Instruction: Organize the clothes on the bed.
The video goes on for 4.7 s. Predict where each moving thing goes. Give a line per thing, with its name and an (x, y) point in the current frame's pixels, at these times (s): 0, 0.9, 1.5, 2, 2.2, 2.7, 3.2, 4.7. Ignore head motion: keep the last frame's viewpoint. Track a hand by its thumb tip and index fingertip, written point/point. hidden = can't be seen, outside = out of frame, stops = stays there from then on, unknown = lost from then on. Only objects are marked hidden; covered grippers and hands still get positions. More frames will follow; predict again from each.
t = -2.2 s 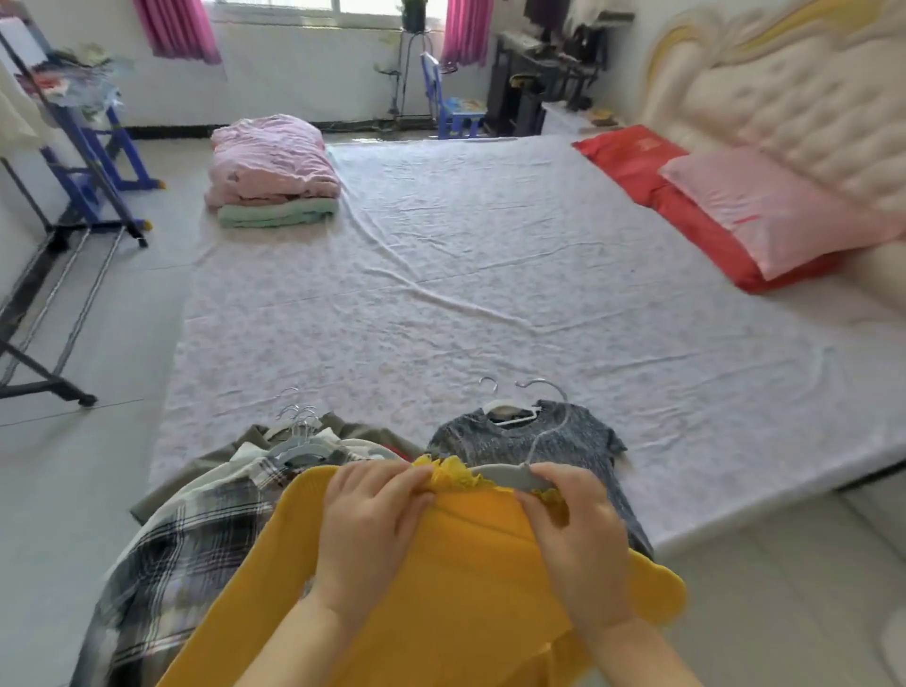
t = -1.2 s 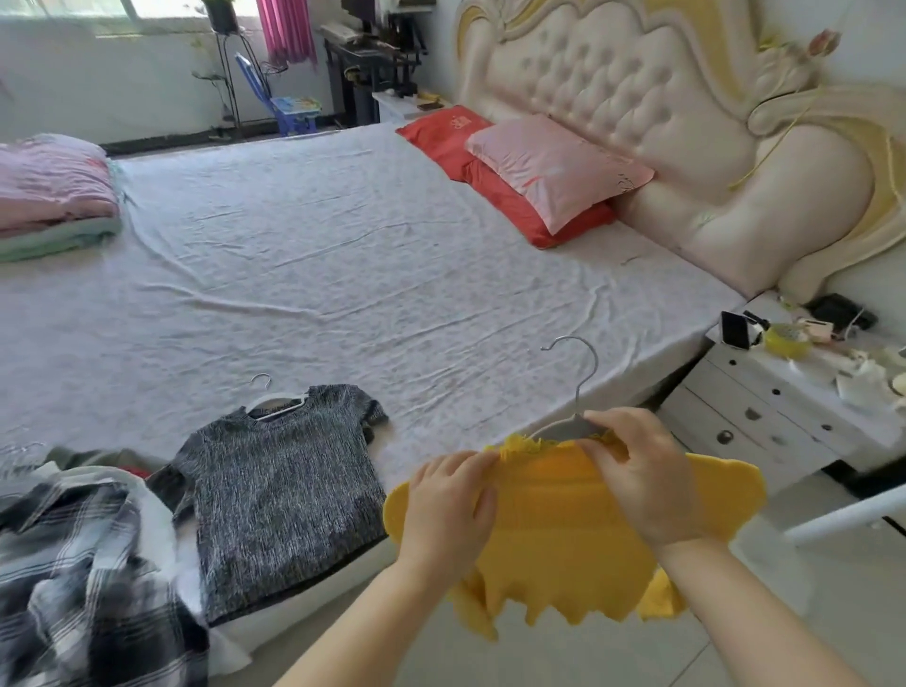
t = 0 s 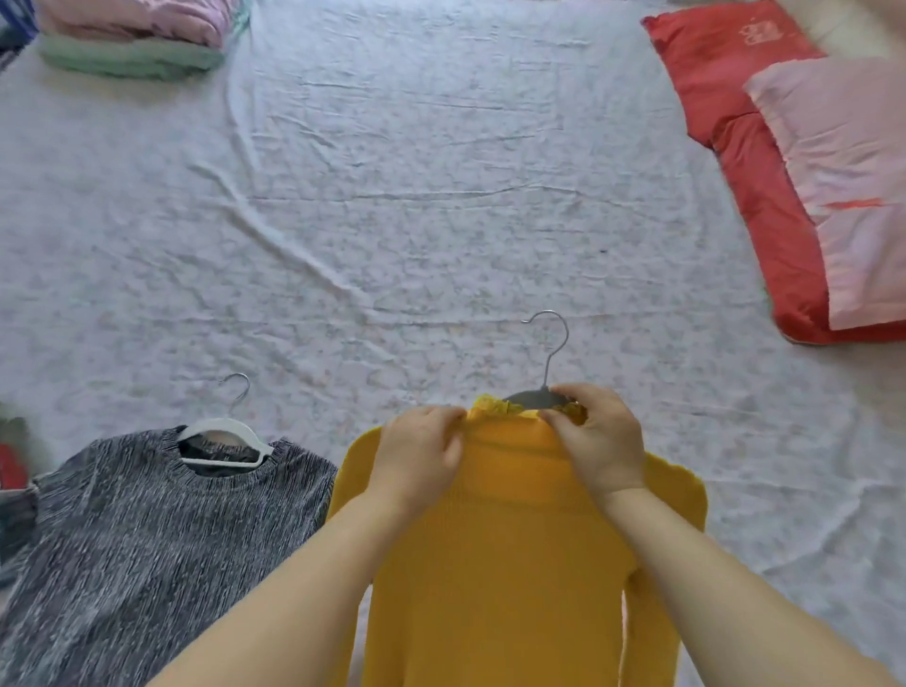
yellow ribbed sweater on hanger: (503, 595) (466, 523) stops
left hand: (458, 428)/(462, 402) (405, 491)/(394, 444) outside unknown
right hand: (542, 407)/(548, 387) (462, 507)/(467, 467) outside/(100, 657) outside outside outside outside outside

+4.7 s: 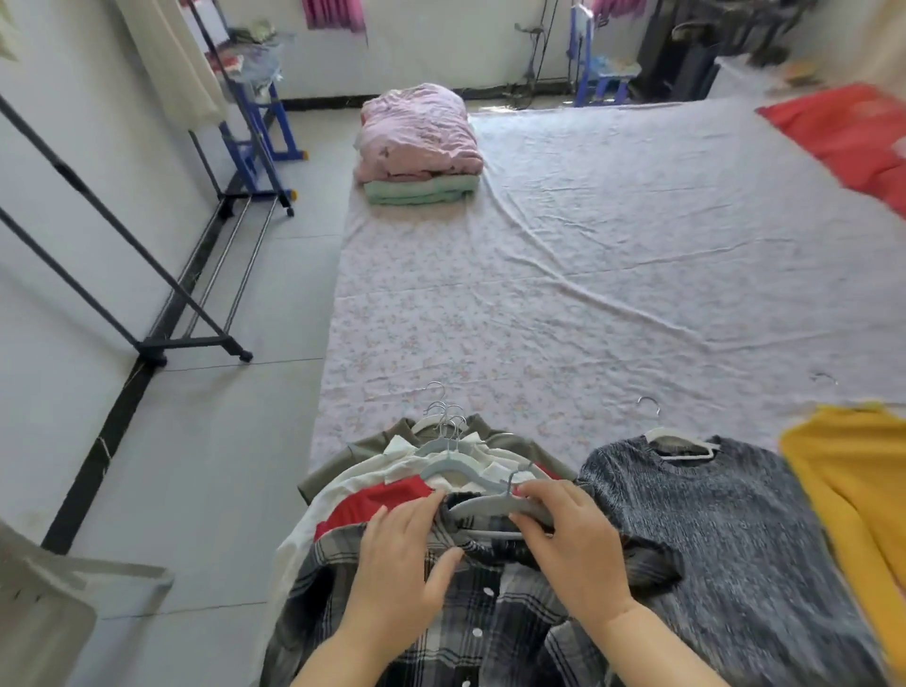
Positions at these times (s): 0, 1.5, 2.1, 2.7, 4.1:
black and white plaid shirt on hanger: (478, 630) hidden outside outside outside

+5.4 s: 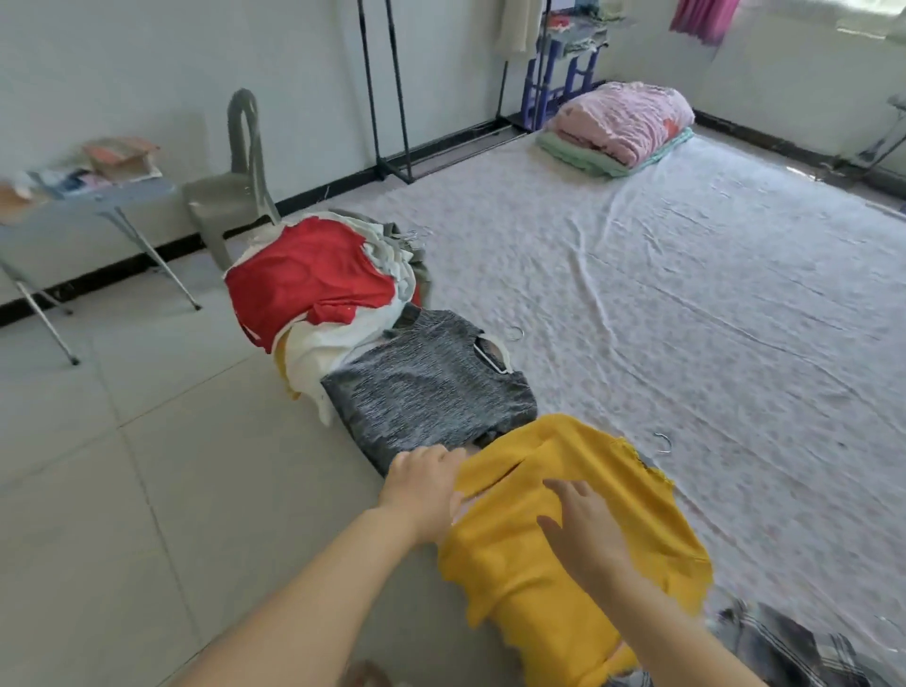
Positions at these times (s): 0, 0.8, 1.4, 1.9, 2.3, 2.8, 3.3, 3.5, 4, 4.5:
red T-shirt on hanger: (304, 280) (304, 280) (304, 280) (304, 280) (322, 293) (322, 274) (288, 218) (267, 217) (232, 265) (262, 302)
left hand: (460, 484)/(459, 440) (244, 311)/(248, 292) (232, 225)/(247, 212) (279, 207)/(294, 200) (318, 226)/(332, 221) (326, 226)/(342, 219) (314, 193)/(336, 175) (298, 199)/(325, 185) (272, 250)/(302, 242) (285, 296)/(313, 284)
right hand: (538, 506)/(544, 469) (311, 319)/(322, 302) (282, 243)/(299, 233) (327, 235)/(342, 232) (373, 246)/(385, 246) (379, 248)/(387, 245) (331, 208)/(340, 190) (303, 208)/(312, 191) (279, 278)/(293, 263) (326, 327)/(341, 310)

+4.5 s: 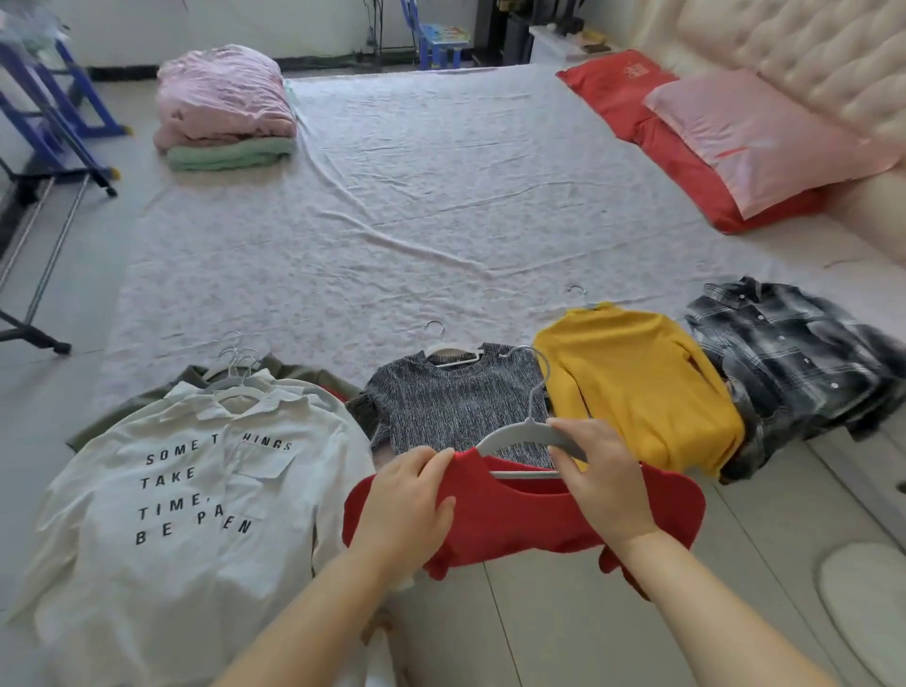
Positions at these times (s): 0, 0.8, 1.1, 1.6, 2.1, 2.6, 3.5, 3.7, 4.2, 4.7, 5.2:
red T-shirt on hanger: (517, 517) (466, 432) (468, 429) (473, 417) stops
white lettered shirt on hanger: (198, 524) (198, 524) (198, 524) (198, 524) (198, 524) (267, 537) (252, 513) (255, 527) (394, 657) outside (888, 626)
left hand: (448, 503)/(450, 455) (418, 362)/(413, 341) (411, 363)/(404, 345) (395, 381)/(384, 364) (286, 387)/(279, 369) (190, 423)/(188, 403) (169, 395)/(160, 358) (173, 398)/(177, 376) (348, 529)/(356, 511) (706, 572)/(717, 540) outside
right hand: (554, 451)/(547, 422) (474, 331)/(468, 317) (457, 335)/(452, 325) (444, 362)/(438, 351) (350, 363)/(343, 353) (254, 388)/(255, 382) (241, 397)/(226, 377) (245, 408)/(231, 383) (450, 572)/(452, 545) (871, 662)/(885, 623) outside

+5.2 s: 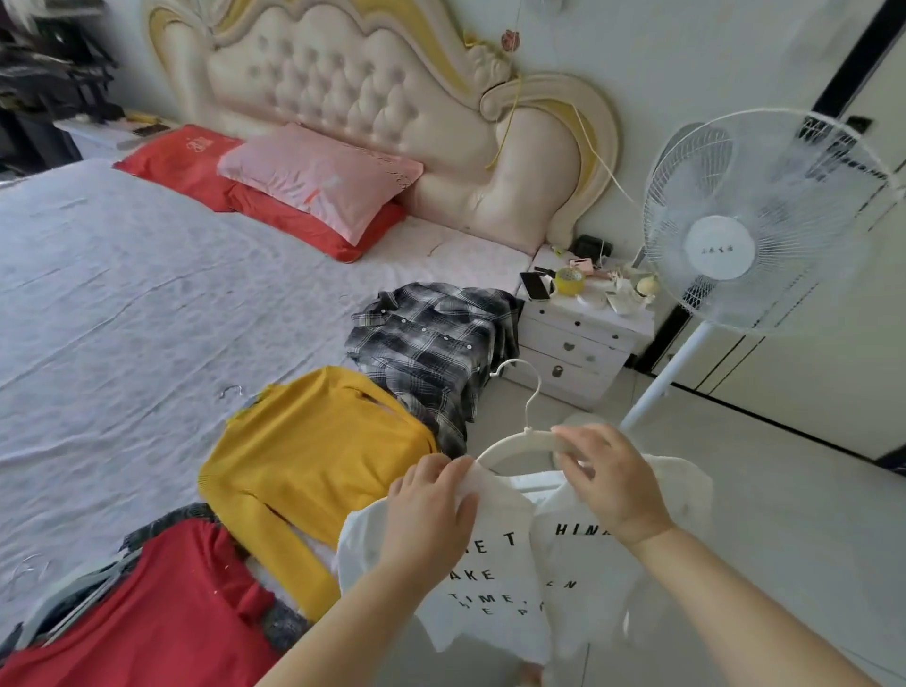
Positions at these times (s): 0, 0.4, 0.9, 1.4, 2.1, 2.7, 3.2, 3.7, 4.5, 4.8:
white lettered shirt on hanger: (517, 581) (551, 442) (527, 347) (468, 313) (439, 350) (440, 359) stops
left hand: (471, 483)/(470, 444) (524, 366)/(514, 346) (502, 286)/(490, 275) (436, 262)/(424, 256) (381, 298)/(366, 296) (373, 292)/(356, 294) (358, 409)/(323, 418) outside unknown
right hand: (563, 459)/(554, 433) (577, 341)/(569, 325) (533, 264)/(525, 255) (454, 243)/(445, 239) (393, 284)/(383, 281) (390, 288)/(377, 286) (365, 371)/(338, 370) (307, 591)/(256, 601) outside outside

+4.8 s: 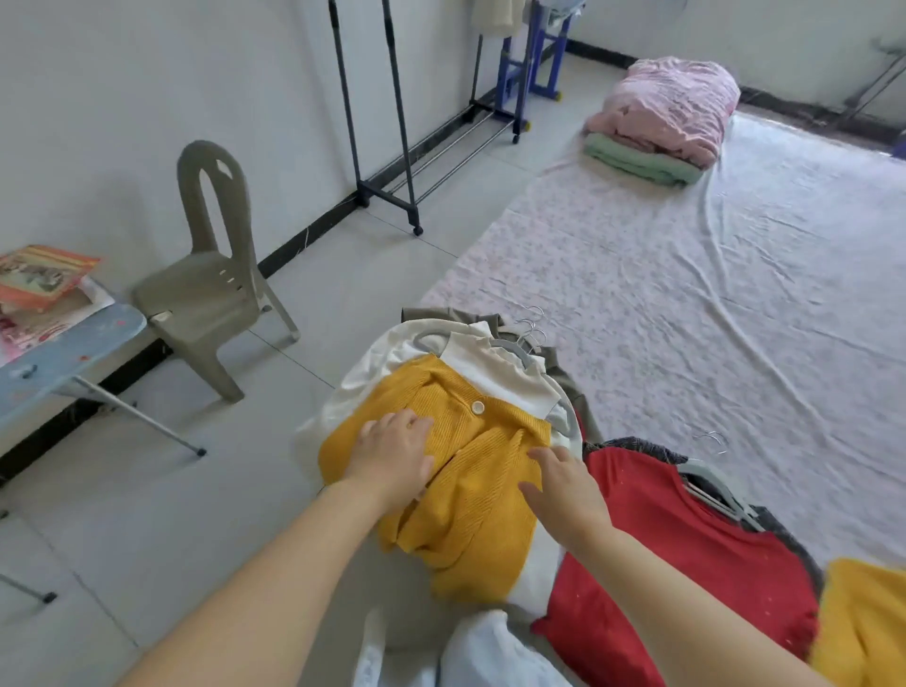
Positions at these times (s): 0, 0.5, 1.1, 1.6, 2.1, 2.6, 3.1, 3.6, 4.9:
yellow and white buttoned top on hanger: (453, 482) (453, 482) (465, 465) (463, 443) (451, 449) (463, 587) outside outside outside
left hand: (435, 446)/(431, 405) (445, 349)/(447, 327) (460, 350)/(464, 336) (466, 335)/(472, 308) (456, 341)/(480, 319) (468, 502)/(517, 484) outside outside outside
right hand: (518, 474)/(527, 440) (520, 374)/(530, 362) (516, 351)/(524, 348) (513, 347)/(518, 338) (520, 360)/(537, 331) (557, 590)/(590, 577) outside unknown

